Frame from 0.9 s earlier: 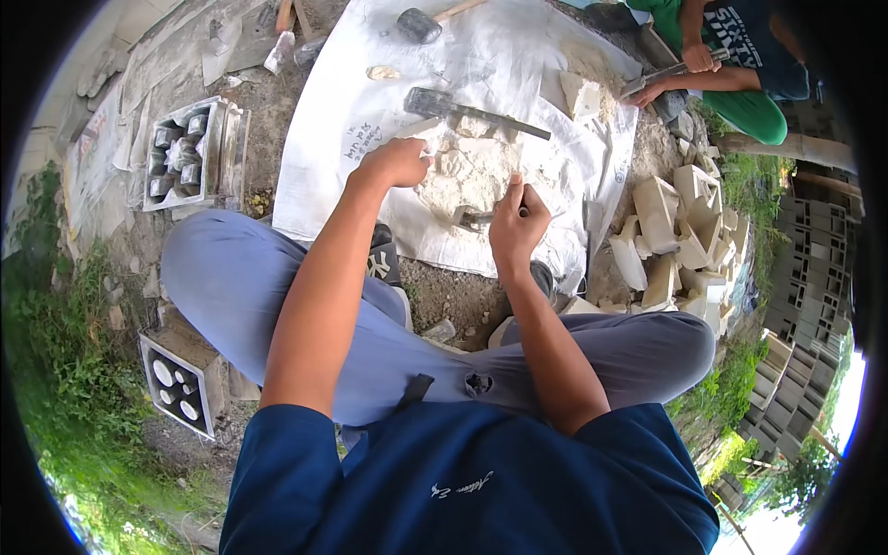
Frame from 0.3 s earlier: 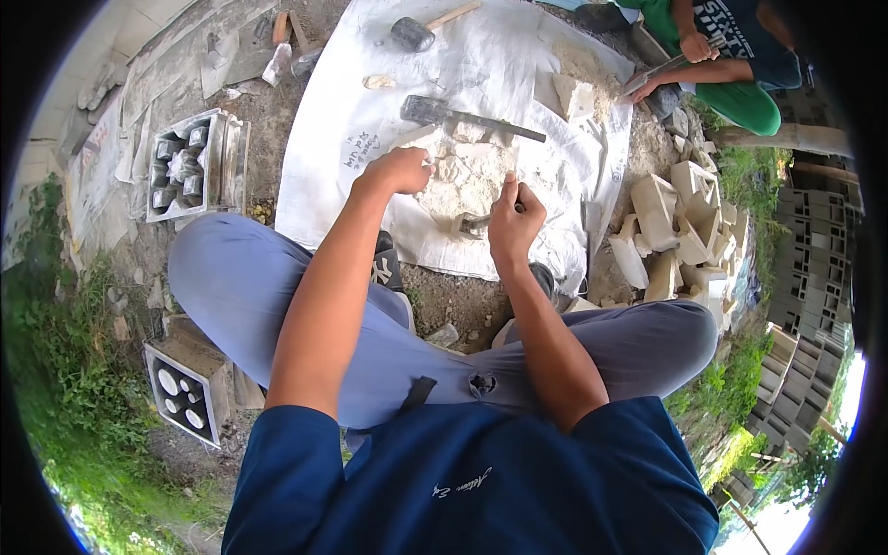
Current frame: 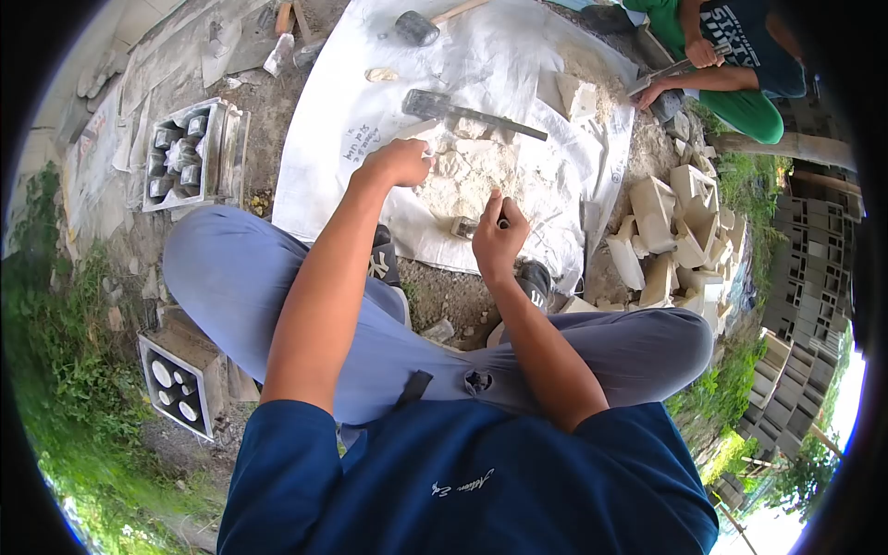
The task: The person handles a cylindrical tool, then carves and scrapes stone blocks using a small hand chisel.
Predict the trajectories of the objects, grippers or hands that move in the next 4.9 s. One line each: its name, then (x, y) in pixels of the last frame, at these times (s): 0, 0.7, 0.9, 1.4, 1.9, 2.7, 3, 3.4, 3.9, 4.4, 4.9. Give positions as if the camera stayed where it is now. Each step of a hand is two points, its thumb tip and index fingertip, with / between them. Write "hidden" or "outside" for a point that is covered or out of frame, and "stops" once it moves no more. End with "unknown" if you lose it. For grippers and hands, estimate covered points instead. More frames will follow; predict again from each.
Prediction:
metal hand tool with cylindrical handle: (470, 228) (484, 219) (476, 228) (496, 214) (503, 220) (516, 228) (512, 226) (508, 220) (502, 211) (484, 196) (494, 180)
left hand: (432, 160)/(424, 151) (427, 160)/(419, 152) (431, 161)/(423, 154) (431, 165)/(422, 156) (440, 168)/(429, 157) (448, 175)/(437, 165) (444, 177)/(433, 167) (442, 176)/(433, 165) (430, 162)/(422, 154) (409, 165)/(402, 156) (409, 158)/(401, 151)
right hand: (497, 187)/(496, 221) (517, 182)/(513, 220) (511, 182)/(507, 216) (523, 170)/(524, 207) (562, 194)/(543, 234) (560, 188)/(543, 225) (553, 183)/(541, 219) (544, 190)/(533, 225) (536, 170)/(520, 208) (524, 151)/(511, 191) (562, 148)/(531, 183)

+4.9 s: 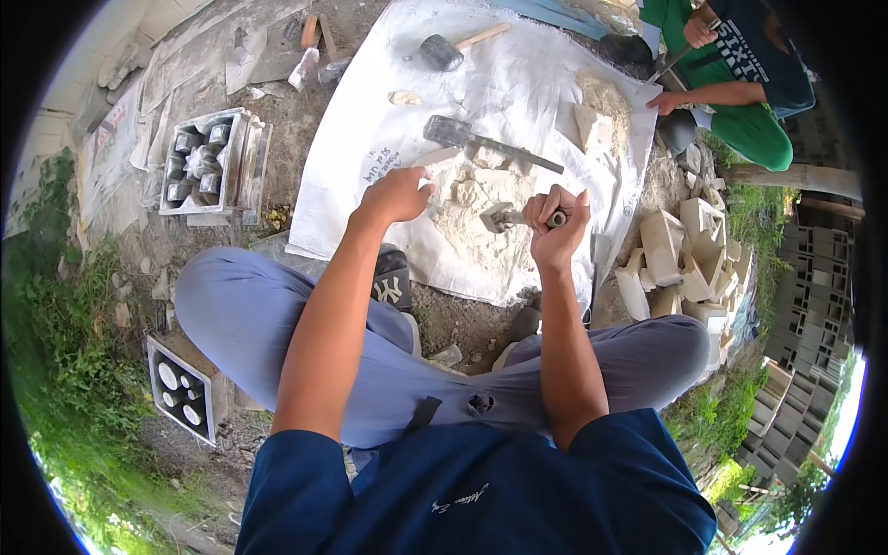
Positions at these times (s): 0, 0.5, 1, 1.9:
metal hand tool with cylindrical handle: (513, 218) (502, 217) (504, 213) (507, 197)
right hand: (580, 190)/(548, 222) (564, 189)/(535, 223) (559, 182)/(525, 212) (537, 170)/(530, 207)

